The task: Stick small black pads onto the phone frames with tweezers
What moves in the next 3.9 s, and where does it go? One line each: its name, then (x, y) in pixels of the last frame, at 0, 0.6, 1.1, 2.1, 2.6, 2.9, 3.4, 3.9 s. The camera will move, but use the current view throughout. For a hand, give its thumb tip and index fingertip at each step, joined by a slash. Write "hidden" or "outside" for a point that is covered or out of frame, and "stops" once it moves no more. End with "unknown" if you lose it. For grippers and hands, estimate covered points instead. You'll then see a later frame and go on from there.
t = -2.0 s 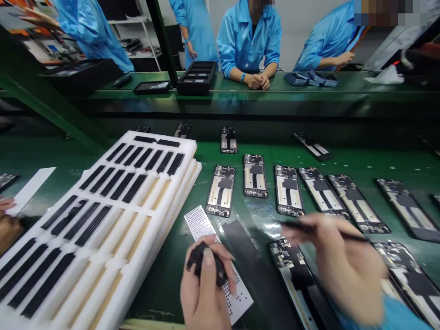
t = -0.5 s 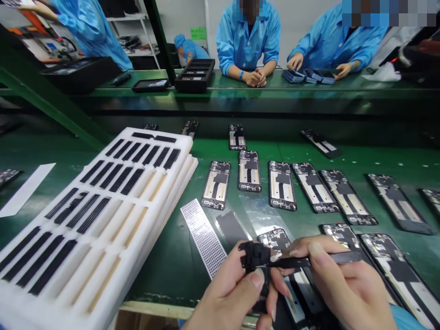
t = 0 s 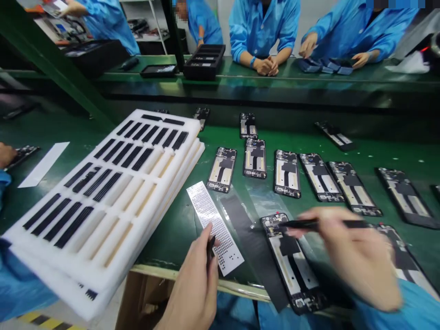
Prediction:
black tweezers: (284, 241) (259, 246) (249, 243) (302, 213) (292, 220) (291, 222) (325, 237) outside
small black plastic phone module: (210, 247) hidden hidden (222, 270) (251, 260) (252, 259) (280, 283) hidden
left hand: (213, 260)/(217, 230) (218, 284)/(231, 258) (215, 283)/(230, 257) (217, 276)/(228, 248) (242, 263)/(262, 242) (240, 269)/(265, 251) (267, 286)/(289, 276) (291, 305)/(310, 291)

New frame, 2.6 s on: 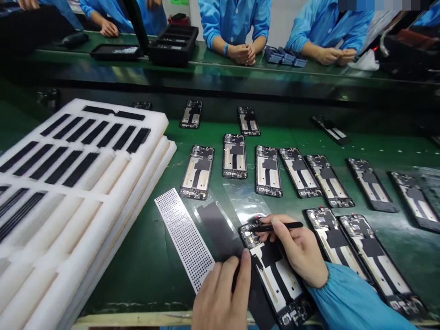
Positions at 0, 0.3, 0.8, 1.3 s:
black tweezers: (276, 226) (276, 228) (313, 249) outside
small black plastic phone module: (234, 280) (235, 277) (267, 300) hidden
left hand: (225, 285)/(246, 255) (222, 293)/(250, 265) (253, 307)/(276, 289) (279, 323)/(297, 300)
right hand: (273, 220)/(262, 232) (273, 222)/(263, 235) (315, 254)/(296, 231) outside/(309, 303)

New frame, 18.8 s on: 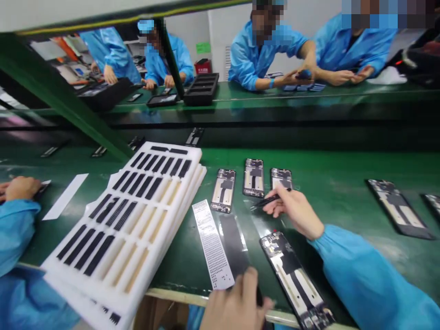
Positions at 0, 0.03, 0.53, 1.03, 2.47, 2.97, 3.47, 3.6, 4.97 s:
black tweezers: (269, 199) (263, 198) (243, 208) (267, 215) hidden (280, 206) (277, 207) (287, 207) (303, 198)
small black plastic phone module: (258, 295) (250, 288) (229, 245) (211, 233) (202, 229) (233, 226) (255, 224) (244, 220) (241, 232)
left hand: (239, 286)/(245, 265) (239, 286)/(245, 265) (215, 247)/(226, 226) (197, 219)/(221, 219) (204, 222)/(209, 215) (240, 236)/(253, 215) (243, 230)/(252, 213) (249, 221)/(253, 217) (245, 235)/(249, 231)
right hand: (276, 184)/(269, 200) (263, 184)/(260, 200) (237, 205)/(237, 212) (268, 209)/(259, 215) unknown

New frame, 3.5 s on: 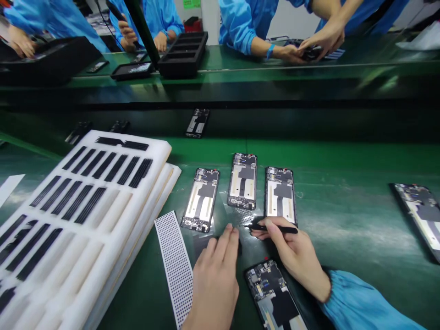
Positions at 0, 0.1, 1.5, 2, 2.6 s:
black tweezers: (271, 228) (285, 234) (312, 232) (215, 323) (215, 320)
small black plastic phone module: (239, 247) (224, 248) (215, 277) hidden hidden
left hand: (223, 258)/(237, 231) (230, 251)/(237, 240) (219, 286)/(228, 271) outside outside/(195, 322)
right hand: (269, 223)/(259, 228) (279, 229)/(264, 237) (300, 227)/(285, 236) (211, 322)/(197, 329) (208, 324)/outside

